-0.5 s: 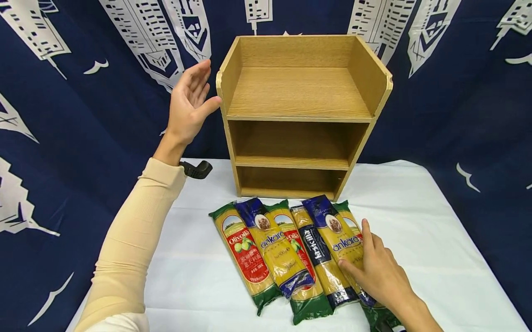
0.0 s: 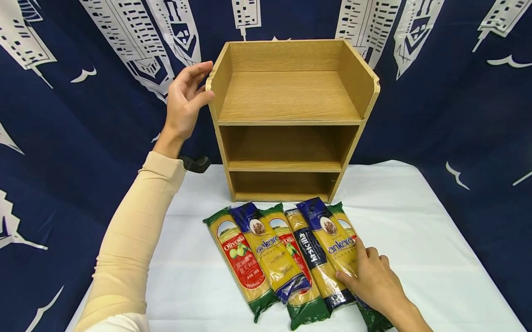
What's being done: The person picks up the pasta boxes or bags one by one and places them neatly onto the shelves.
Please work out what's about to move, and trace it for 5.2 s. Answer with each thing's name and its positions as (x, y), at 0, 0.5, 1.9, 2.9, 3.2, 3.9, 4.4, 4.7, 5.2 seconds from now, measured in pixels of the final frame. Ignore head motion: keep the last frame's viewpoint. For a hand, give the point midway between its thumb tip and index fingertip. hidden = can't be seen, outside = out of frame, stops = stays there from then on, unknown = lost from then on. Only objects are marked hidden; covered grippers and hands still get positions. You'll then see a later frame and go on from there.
yellow and blue Ankara spaghetti bag: (339, 251) (340, 251) (342, 252) (342, 256) (343, 261) (355, 254) (367, 237) (371, 218) (362, 186)
right hand: (353, 256) (356, 270) (356, 269) (355, 270) (356, 275) (371, 274) (384, 260) (389, 244) (380, 212)

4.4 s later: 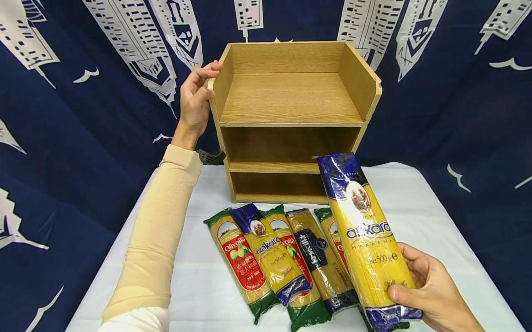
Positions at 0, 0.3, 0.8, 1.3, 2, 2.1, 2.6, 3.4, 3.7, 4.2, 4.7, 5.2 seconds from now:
yellow and blue Ankara spaghetti bag: (369, 239) (374, 220) (365, 187) (357, 164) (354, 142) (354, 139) (347, 125) (345, 119) (345, 118) (346, 117) (341, 109) (338, 100)
right hand: (386, 262) (391, 246) (382, 214) (373, 191) (371, 161) (370, 158) (359, 140) (367, 135) (373, 145) (366, 148) (361, 137) (359, 128)

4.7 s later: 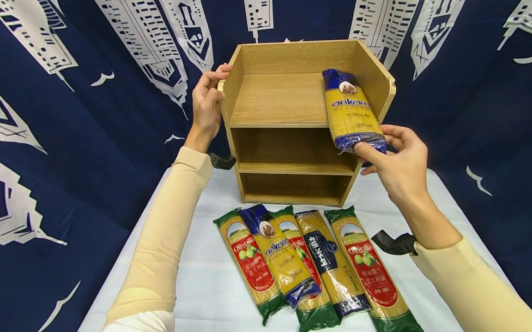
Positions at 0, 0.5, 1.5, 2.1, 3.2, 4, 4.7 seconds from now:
yellow and blue Ankara spaghetti bag: (352, 109) (349, 100) (347, 95) stops
right hand: (373, 138) (371, 129) (370, 124) (374, 144) (352, 213) (343, 250) (341, 268)

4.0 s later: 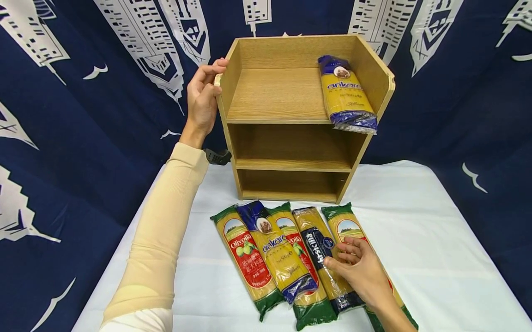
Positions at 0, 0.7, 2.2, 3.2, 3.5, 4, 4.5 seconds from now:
right hand: (341, 247) (338, 265) (343, 282) stops

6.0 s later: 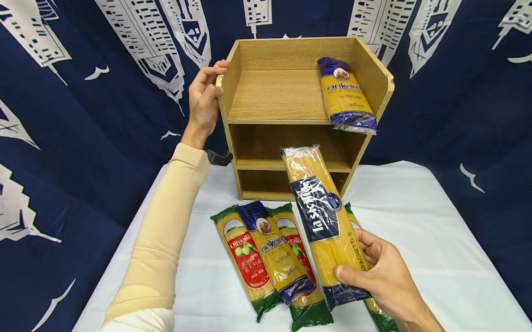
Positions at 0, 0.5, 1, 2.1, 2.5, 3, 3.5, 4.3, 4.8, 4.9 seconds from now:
La Sicilia spaghetti bag with navy label: (323, 223) (321, 192) (315, 174) (313, 140) (312, 130) (310, 121) (311, 121) (312, 121) (310, 114) (309, 113)
right hand: (340, 247) (337, 220) (329, 201) (321, 160) (318, 148) (316, 133) (330, 142) (330, 156) (327, 145) (326, 143)

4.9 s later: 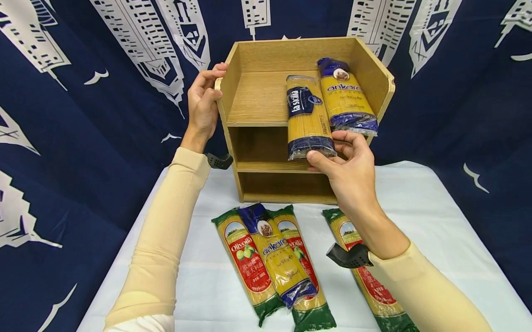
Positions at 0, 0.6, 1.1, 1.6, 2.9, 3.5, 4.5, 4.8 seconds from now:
La Sicilia spaghetti bag with navy label: (308, 114) (307, 107) (307, 98) (306, 94) stops
right hand: (326, 145) (323, 136) (328, 129) (326, 124) (323, 156) (304, 213) (289, 265) (293, 271)

